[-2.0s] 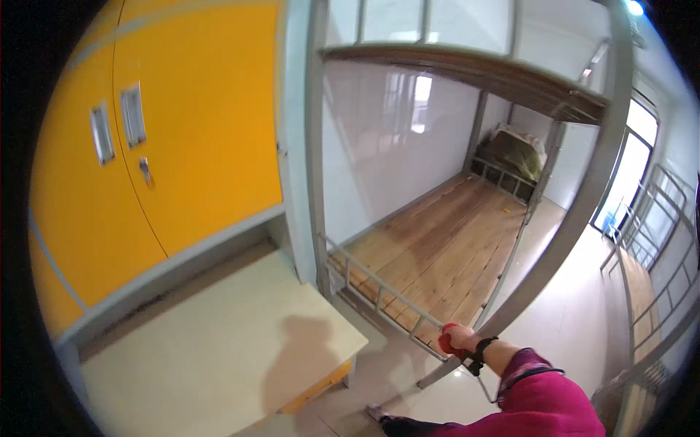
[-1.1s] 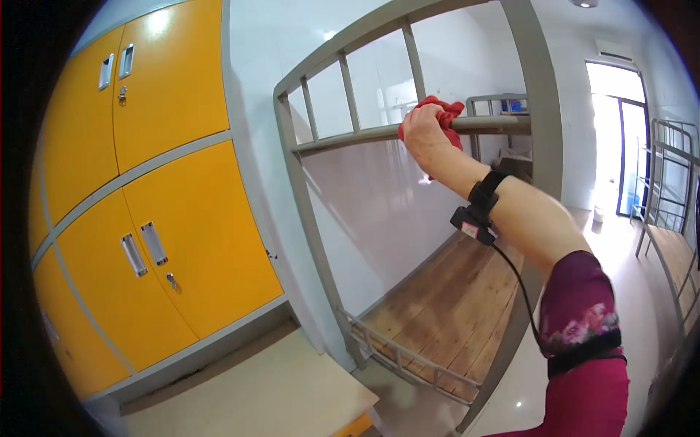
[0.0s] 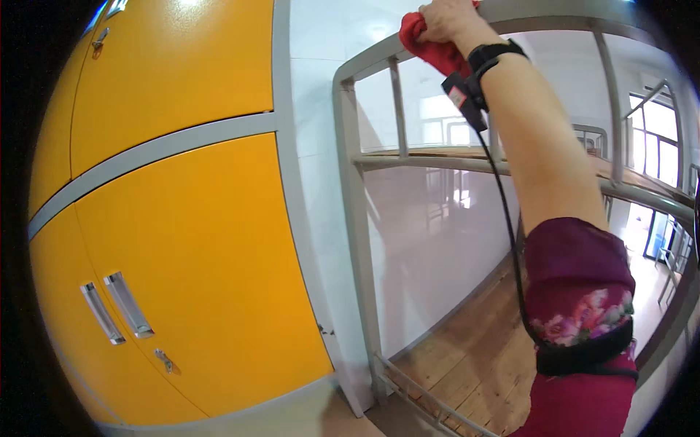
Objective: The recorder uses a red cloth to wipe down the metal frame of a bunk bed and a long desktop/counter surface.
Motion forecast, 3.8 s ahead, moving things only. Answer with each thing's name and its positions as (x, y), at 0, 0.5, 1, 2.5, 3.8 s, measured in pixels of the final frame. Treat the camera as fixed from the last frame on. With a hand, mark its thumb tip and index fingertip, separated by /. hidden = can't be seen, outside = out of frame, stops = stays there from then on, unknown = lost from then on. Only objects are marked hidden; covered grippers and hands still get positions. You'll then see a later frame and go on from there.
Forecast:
red cloth: (429, 44) (387, 65) (469, 66) (552, 430) outside
right hand: (424, 34)/(434, 19) (387, 72)/(380, 55) (459, 76)/(461, 61) outside/(544, 432) outside

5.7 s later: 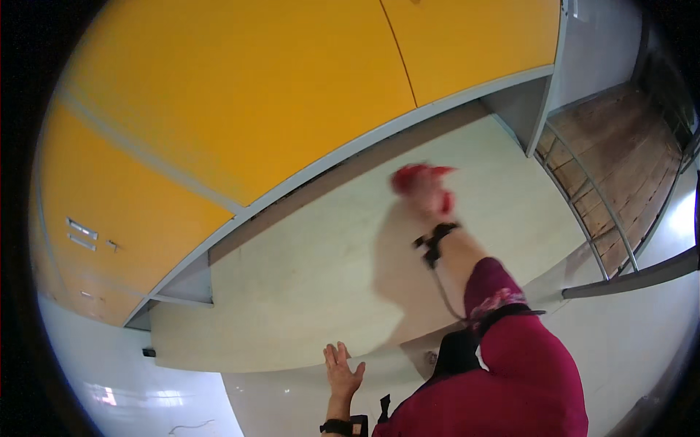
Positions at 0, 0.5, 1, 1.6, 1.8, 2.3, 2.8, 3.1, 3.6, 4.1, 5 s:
red cloth: (420, 184) (449, 161) (368, 228) (438, 184) (520, 202) (384, 324) (480, 243) (472, 235) (440, 254) (311, 118) (276, 128)
left hand: (363, 367)/(339, 344) (356, 377)/(331, 355) (327, 402)/(303, 387) (340, 386)/(317, 365) (343, 378)/(324, 356) (384, 332)/(372, 316) (354, 313)/(338, 299) (351, 347)/(328, 334) (354, 354)/(331, 342) stops
right hand: (421, 192)/(421, 179) (463, 169)/(460, 159) (381, 220)/(371, 215) (453, 196)/(445, 186) (520, 218)/(525, 202) (392, 318)/(380, 312) (489, 230)/(486, 220) (466, 250)/(475, 228) (454, 256)/(454, 248) (342, 124)/(323, 103) (305, 111)/(316, 97)

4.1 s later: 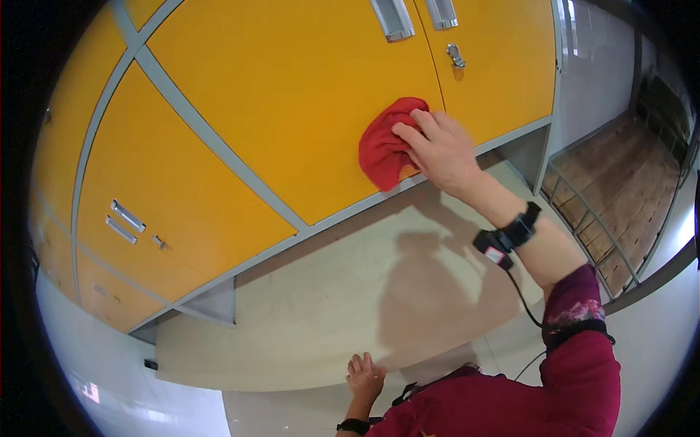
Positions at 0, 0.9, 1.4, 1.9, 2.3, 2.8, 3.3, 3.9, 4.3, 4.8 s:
red cloth: (389, 142) (354, 147) (378, 175) (325, 159) (359, 220) (504, 90) (478, 118) (481, 100) (532, 70) (481, 86)
left hand: (385, 373)/(367, 356) (383, 372)/(367, 356) (382, 371)/(365, 356) (386, 370)/(369, 356) (385, 373)/(370, 357) (378, 368)/(367, 354) (369, 362)/(361, 351) stops
right hand: (413, 150)/(402, 131) (381, 136)/(390, 126) (394, 154)/(400, 148) (334, 148)/(332, 136) (370, 226)/(354, 212) (517, 86)/(524, 72) (489, 116)/(481, 93) (489, 95)/(477, 78) (525, 74)/(541, 53) (490, 85)/(484, 64)

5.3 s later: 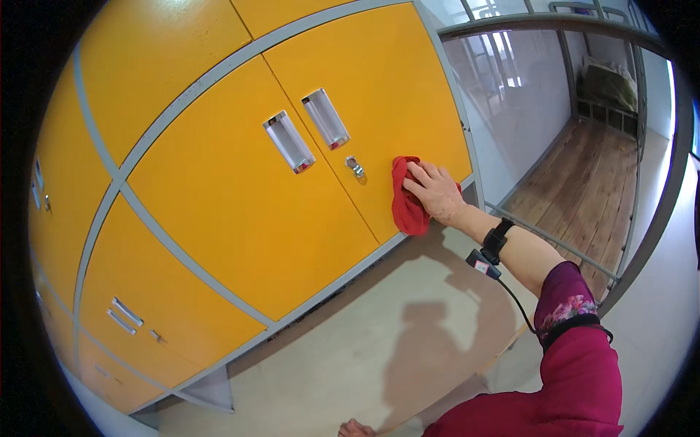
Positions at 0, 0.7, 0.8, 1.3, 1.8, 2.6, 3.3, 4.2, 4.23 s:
red cloth: (409, 198) (400, 182) (405, 189) (404, 189) (414, 196) (383, 143) (425, 221) (378, 220) (374, 227)
right hand: (417, 193)/(403, 179) (411, 174)/(401, 157) (414, 181)/(403, 167) (414, 180)/(402, 165) (422, 188)/(411, 175) (389, 132)/(378, 116) (434, 220)/(424, 207) (384, 214)/(374, 199) (382, 218)/(372, 204)

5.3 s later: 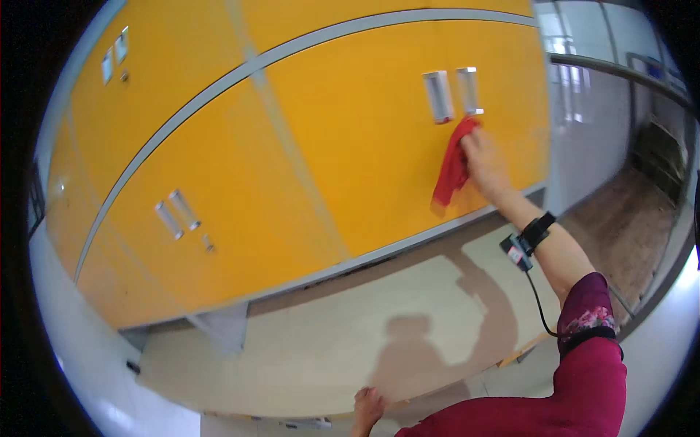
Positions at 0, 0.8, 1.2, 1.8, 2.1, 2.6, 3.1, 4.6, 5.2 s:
red cloth: (455, 164) (262, 213) (268, 306) (291, 311) (235, 293) (321, 295) (484, 301) (571, 302) (449, 391)
left hand: (380, 400)/(374, 391) (364, 421)/(361, 415) outside (341, 425)/(340, 420) (346, 434)/(342, 429) (336, 427)/(335, 422) (361, 401)/(354, 389) (352, 418)/(342, 395) (347, 421)/(338, 393)
right hand: (468, 158)/(463, 142) (265, 220)/(252, 206) (267, 309)/(260, 302) (299, 310)/(288, 305) (240, 304)/(233, 293) (324, 306)/(313, 298) (465, 326)/(473, 309) (571, 298)/(575, 296) (472, 377)/(475, 374)

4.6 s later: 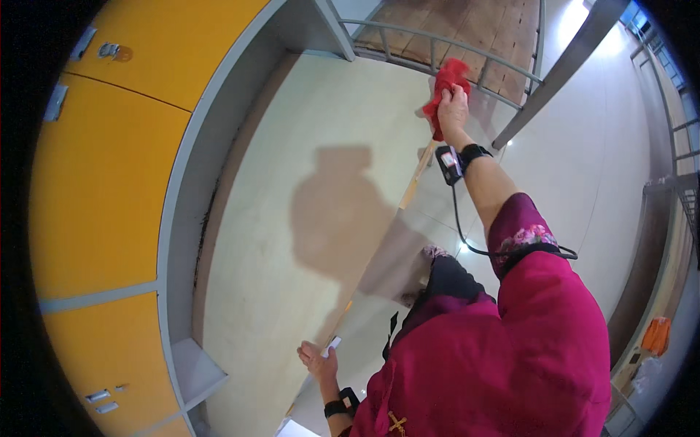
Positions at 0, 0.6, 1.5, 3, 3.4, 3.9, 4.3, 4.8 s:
red cloth: (446, 94) (379, 261) (397, 223) (292, 308) (341, 276) (300, 207) (368, 210) (400, 104)
left hand: (331, 351)/(303, 342) (330, 356)/(298, 344) (331, 357)/(299, 348) (324, 362)/(293, 356) (325, 364)/(293, 359) (322, 378)/(293, 376) (324, 369)/(290, 369) unknown
right hand: (443, 90)/(449, 85) (390, 233)/(391, 226) (393, 220)/(395, 223) (305, 316)/(290, 302) (354, 262)/(333, 258) (305, 214)/(301, 201) (378, 221)/(362, 213) (384, 101)/(392, 85)

